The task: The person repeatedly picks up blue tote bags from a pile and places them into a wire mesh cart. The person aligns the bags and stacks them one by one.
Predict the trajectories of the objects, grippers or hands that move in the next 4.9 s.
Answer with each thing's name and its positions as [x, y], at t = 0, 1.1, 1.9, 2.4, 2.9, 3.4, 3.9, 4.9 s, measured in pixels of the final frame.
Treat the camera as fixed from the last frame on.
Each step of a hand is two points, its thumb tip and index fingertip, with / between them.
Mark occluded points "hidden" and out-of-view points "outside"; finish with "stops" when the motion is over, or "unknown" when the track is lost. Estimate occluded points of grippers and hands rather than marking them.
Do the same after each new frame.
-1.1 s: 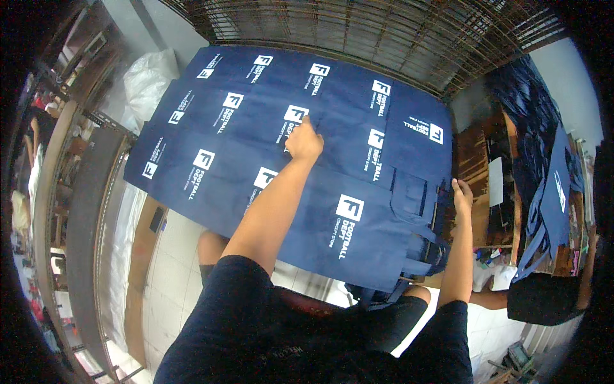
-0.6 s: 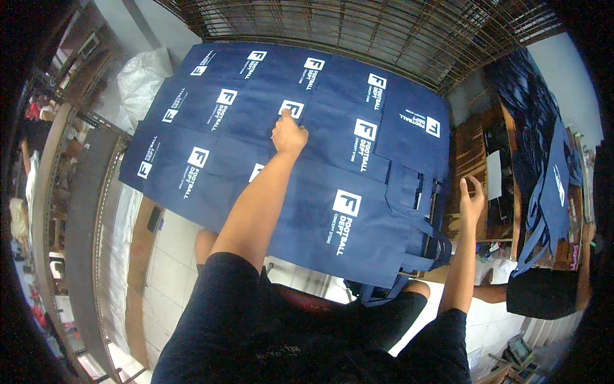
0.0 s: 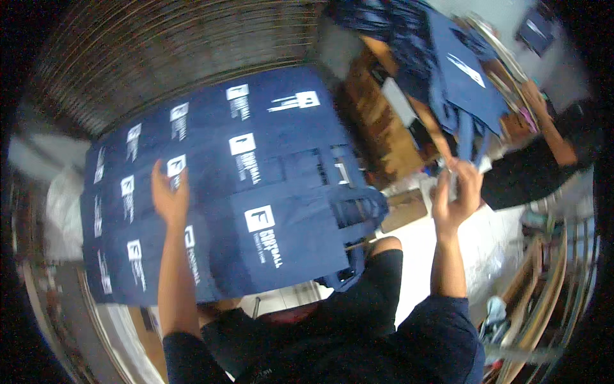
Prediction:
blue tote bag with white logo: [464, 77] [476, 80] [333, 176] [324, 190] [326, 189] [324, 188] [326, 188] [319, 203]
left hand: [185, 172]/[162, 161] [395, 272]/[383, 262] [315, 245]/[287, 215] [301, 239]/[286, 218] [296, 242]/[285, 221] [296, 243]/[284, 222] [295, 241]/[283, 234] [311, 286]/[290, 279]
right hand: [447, 170]/[454, 161] [528, 89]/[522, 79] [408, 212]/[412, 184] [380, 209]/[387, 194] [381, 209]/[386, 201] [380, 208]/[386, 201] [379, 209]/[386, 200] [403, 193]/[419, 179]

